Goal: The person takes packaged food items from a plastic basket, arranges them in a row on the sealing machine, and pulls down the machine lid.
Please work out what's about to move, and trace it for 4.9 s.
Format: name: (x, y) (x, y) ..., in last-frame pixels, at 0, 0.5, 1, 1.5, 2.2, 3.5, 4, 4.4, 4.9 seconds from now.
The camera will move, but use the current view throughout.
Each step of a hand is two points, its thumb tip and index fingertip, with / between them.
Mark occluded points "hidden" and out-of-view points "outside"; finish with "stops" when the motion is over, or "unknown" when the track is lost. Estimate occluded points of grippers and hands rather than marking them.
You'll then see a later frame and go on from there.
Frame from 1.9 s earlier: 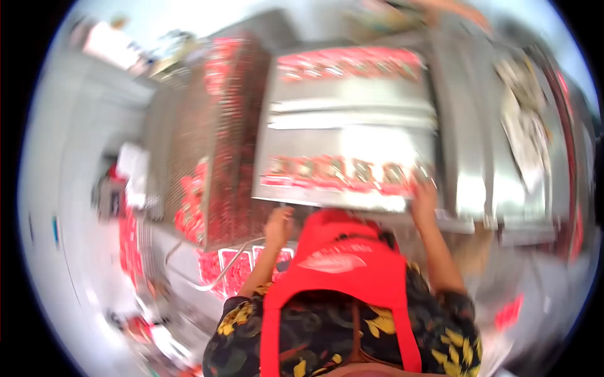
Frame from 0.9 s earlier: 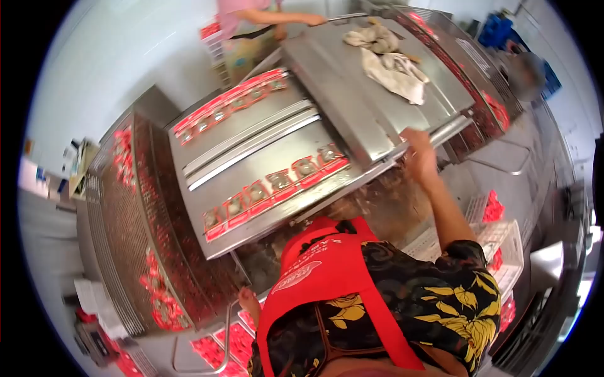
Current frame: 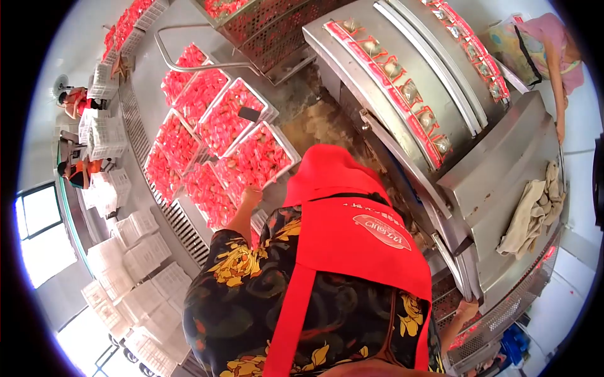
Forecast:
steel sealing machine lid: (510, 193) (513, 174) (499, 111) (450, 57) (460, 62) (432, 78) (431, 66) stops
left hand: (260, 191)/(261, 191) (272, 169)/(273, 166) (248, 166)/(249, 165) (241, 128)/(239, 129) (254, 113)/(237, 124) (259, 175)/(252, 170) (248, 199)/(245, 194) (308, 193)/(307, 187) (455, 241)/(465, 232)
right hand: (468, 302)/(473, 296) (475, 303)/(482, 299) (465, 236)/(472, 245) (407, 161)/(411, 171) (402, 153)/(408, 164) (385, 149)/(395, 153) (358, 203)/(371, 178) (405, 279)/(411, 275) (446, 297)/(451, 297)

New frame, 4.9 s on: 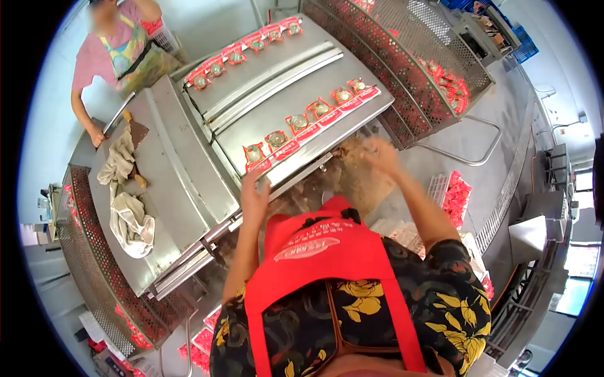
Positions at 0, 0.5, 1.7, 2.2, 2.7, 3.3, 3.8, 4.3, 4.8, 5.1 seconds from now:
bunch of sealed red food packets: (277, 142) (283, 136) (413, 30) (394, 40) (412, 42) hidden hidden hidden hidden hidden
bunch of sealed red food packets: (342, 100) (346, 99) (442, 48) (432, 61) (439, 64) hidden hidden hidden hidden hidden
left hand: (268, 183)/(258, 171) (294, 129)/(273, 126) (424, 27)/(417, 25) (414, 53)/(403, 41) (365, 60)/(361, 54) (328, 96)/(323, 80) (337, 93)/(332, 87) (336, 125)/(331, 119) (339, 143)/(334, 137) (343, 151)/(338, 146)
right hand: (363, 154)/(366, 143) (343, 99)/(336, 81) (445, 43)/(441, 35) (439, 80)/(431, 62) (439, 77)/(437, 59) (514, 238)/(519, 238) (435, 279)/(432, 283) (428, 270)/(431, 269) (433, 260)/(436, 258) (444, 258)/(445, 260)

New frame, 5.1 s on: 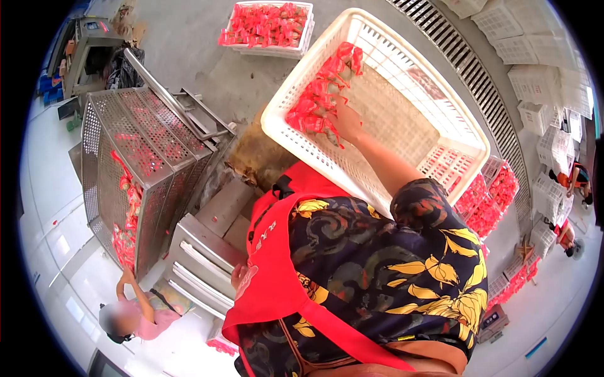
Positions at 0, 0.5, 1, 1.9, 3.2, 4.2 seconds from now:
red and clear food packet: hidden hidden hidden hidden (357, 134) (182, 255)
red and clear food packet: hidden hidden hidden hidden (362, 130) (183, 248)
red and clear food packet: hidden hidden hidden hidden (362, 130) (183, 248)
red and clear food packet: hidden hidden hidden hidden (362, 131) (182, 256)
left hand: (242, 273)/(240, 271) (251, 274)/(249, 272) (262, 276)/(261, 274) (263, 267)/(263, 264) (251, 256)/(250, 252) (229, 278)/(225, 273)
right hand: (328, 113)/(333, 104) (322, 125)/(322, 114) (320, 120)/(314, 111) (318, 123)/(322, 118) (363, 122)/(365, 122) (176, 254)/(177, 254)

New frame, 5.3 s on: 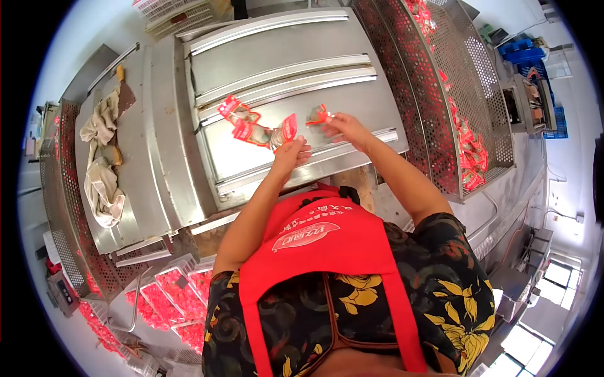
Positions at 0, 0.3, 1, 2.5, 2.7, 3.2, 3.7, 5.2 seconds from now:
red and clear food packet: (319, 116) (327, 130) (337, 126) (355, 122) (365, 122) (372, 126) (378, 124) (378, 123)
red and clear food packet: (281, 134) (291, 131) (291, 131) (291, 131) (291, 131) (291, 131) (298, 129) (324, 128)
left hand: (300, 136)/(303, 138) (325, 131)/(325, 134) (334, 129)/(332, 122) (354, 125)/(353, 116) (364, 128)/(362, 118) (367, 132)/(365, 124) (320, 126)/(318, 114) (319, 131)/(308, 118)
right hand: (327, 120)/(323, 122) (346, 131)/(344, 132) (357, 125)/(355, 120) (376, 127)/(374, 114) (389, 125)/(389, 116) (394, 141)/(393, 136) (394, 143)/(392, 139) (343, 120)/(344, 119)

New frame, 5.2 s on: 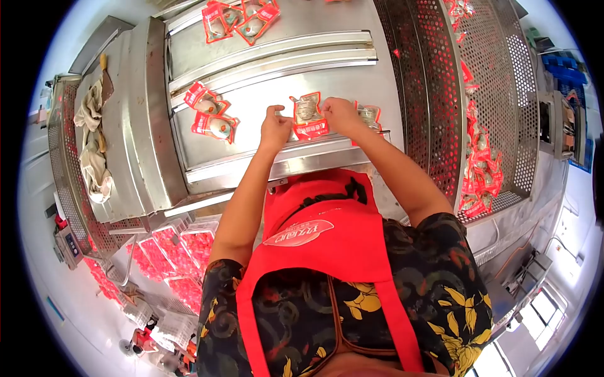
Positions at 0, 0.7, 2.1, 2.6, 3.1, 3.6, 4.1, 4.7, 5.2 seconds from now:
red and clear food packet: (308, 115) (321, 113) (329, 127) (338, 126) stops
red and clear food packet: (215, 126) (215, 126) (215, 126) (243, 125) (267, 126) (285, 123) (292, 130) (295, 133) (304, 130)
red and clear food packet: (206, 100) (206, 100) (206, 100) (206, 100) (206, 100) (206, 100) (206, 100) (209, 105) (231, 131)
left hand: (291, 125)/(282, 108) (303, 132)/(300, 119) (288, 133)/(284, 128) (247, 134)/(231, 129) (252, 132)/(253, 129) (269, 132)/(267, 129) (278, 140)/(277, 135) (202, 107)/(194, 106) (214, 148)/(215, 133)
right hand: (324, 114)/(324, 112) (334, 127)/(338, 123) (342, 146)/(340, 144) (273, 144)/(276, 139) (278, 127)/(279, 123) (301, 127)/(301, 121) (310, 131)/(310, 127) (282, 150)/(287, 145) (245, 136)/(247, 132)

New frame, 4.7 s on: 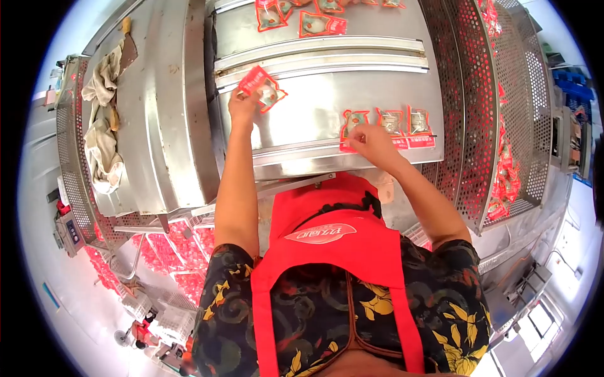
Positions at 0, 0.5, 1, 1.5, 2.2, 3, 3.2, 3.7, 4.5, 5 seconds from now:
red and clear food packet: (262, 90) (290, 120) (306, 121) (313, 135) (357, 130) (323, 136) stops
red and clear food packet: hidden hidden hidden hidden hidden (360, 304) (359, 309) (426, 312) (264, 141) (265, 134)
red and clear food packet: hidden hidden hidden hidden hidden (361, 305) (360, 310) (429, 312) (280, 117) (335, 113)
left hand: (256, 90)/(243, 89) (269, 136)/(269, 120) (288, 135)/(285, 122) (316, 161)/(313, 150) (350, 145)/(353, 140) (325, 226)/(329, 221) (321, 228)/(324, 224) (329, 231)/(332, 225) (252, 132)/(253, 125) (261, 126)/(262, 117)
right hand: (349, 145)/(353, 140) (305, 126)/(306, 123) (326, 124)/(325, 115) (354, 184)/(357, 177) (410, 315)/(412, 314) (365, 306)/(362, 308) (363, 311)/(360, 310) (428, 319)/(429, 316) (293, 127)/(285, 119) (339, 127)/(340, 113)

